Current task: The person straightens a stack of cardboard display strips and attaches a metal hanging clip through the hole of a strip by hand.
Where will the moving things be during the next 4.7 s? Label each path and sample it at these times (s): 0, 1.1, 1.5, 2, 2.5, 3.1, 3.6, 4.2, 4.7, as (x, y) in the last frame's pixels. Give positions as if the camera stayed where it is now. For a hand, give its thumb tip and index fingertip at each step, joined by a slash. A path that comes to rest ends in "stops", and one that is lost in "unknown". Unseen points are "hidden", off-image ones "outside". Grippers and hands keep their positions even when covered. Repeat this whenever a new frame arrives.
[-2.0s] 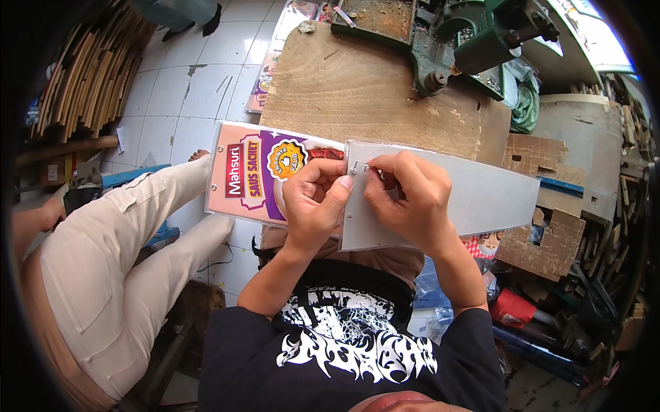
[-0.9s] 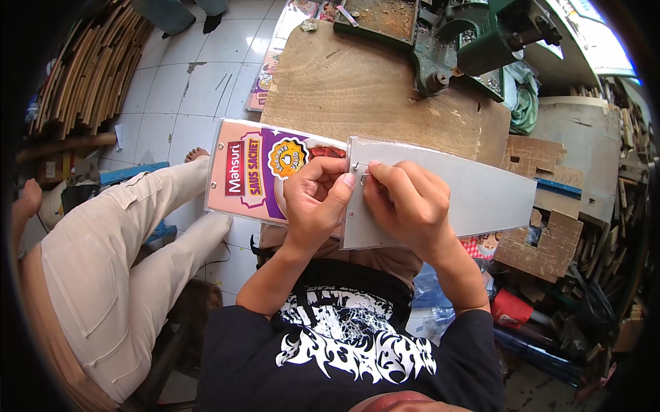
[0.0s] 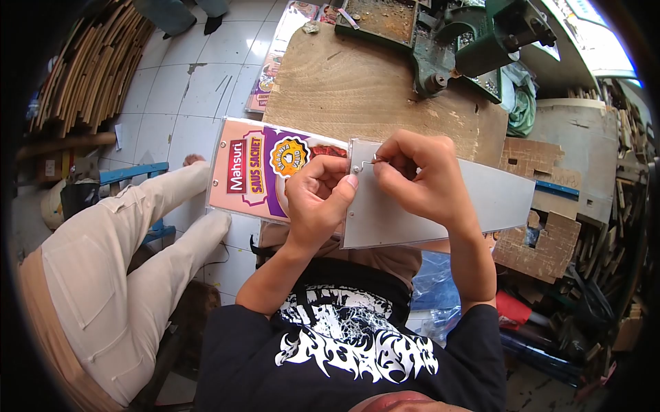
grey-backed cardboard display strip: (464, 196) (460, 209) (460, 208) (461, 207) (462, 206) (469, 205) (458, 204) stops
small metal hanging clip: (369, 163) (369, 194) (369, 194) (373, 194) (373, 192) (387, 175) (370, 183) stops
left hand: (352, 176)/(352, 167) (356, 201)/(350, 196) (355, 203)/(352, 197) (356, 202)/(352, 198) (355, 201)/(350, 197) (353, 187)/(352, 184) stops
right hand: (384, 168)/(385, 164) (379, 204)/(385, 197) (379, 203)/(386, 202) (383, 201)/(389, 201) (385, 197)/(389, 200) (392, 189)/(399, 178) (379, 192)/(385, 186) (376, 192)/(380, 185) (377, 189)/(379, 186)

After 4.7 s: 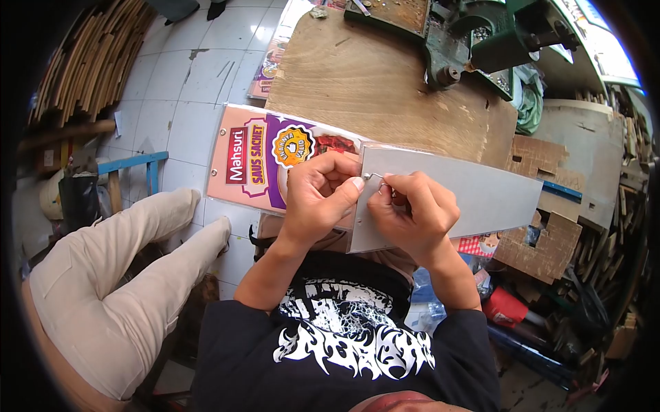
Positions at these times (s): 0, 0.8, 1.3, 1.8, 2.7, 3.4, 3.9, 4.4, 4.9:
grey-backed cardboard display strip: (463, 199) (445, 197) (458, 196) (456, 199) (457, 198) (451, 195) stops
small metal hanging clip: (376, 176) (430, 190) (400, 187) (408, 187) (408, 188) (368, 160) stops
left hand: (358, 183)/(357, 178) (362, 178)/(362, 174) (344, 161)/(346, 153) (363, 166)/(361, 160) (345, 156)/(358, 144) (350, 174)/(358, 150) stops
right hand: (385, 185)/(388, 182) (428, 194)/(435, 182) (402, 186)/(404, 179) (406, 186)/(409, 178) (404, 186)/(409, 179) (377, 163)/(382, 160) (372, 162)/(377, 159) (369, 166)/(376, 164) (372, 163)/(379, 164)

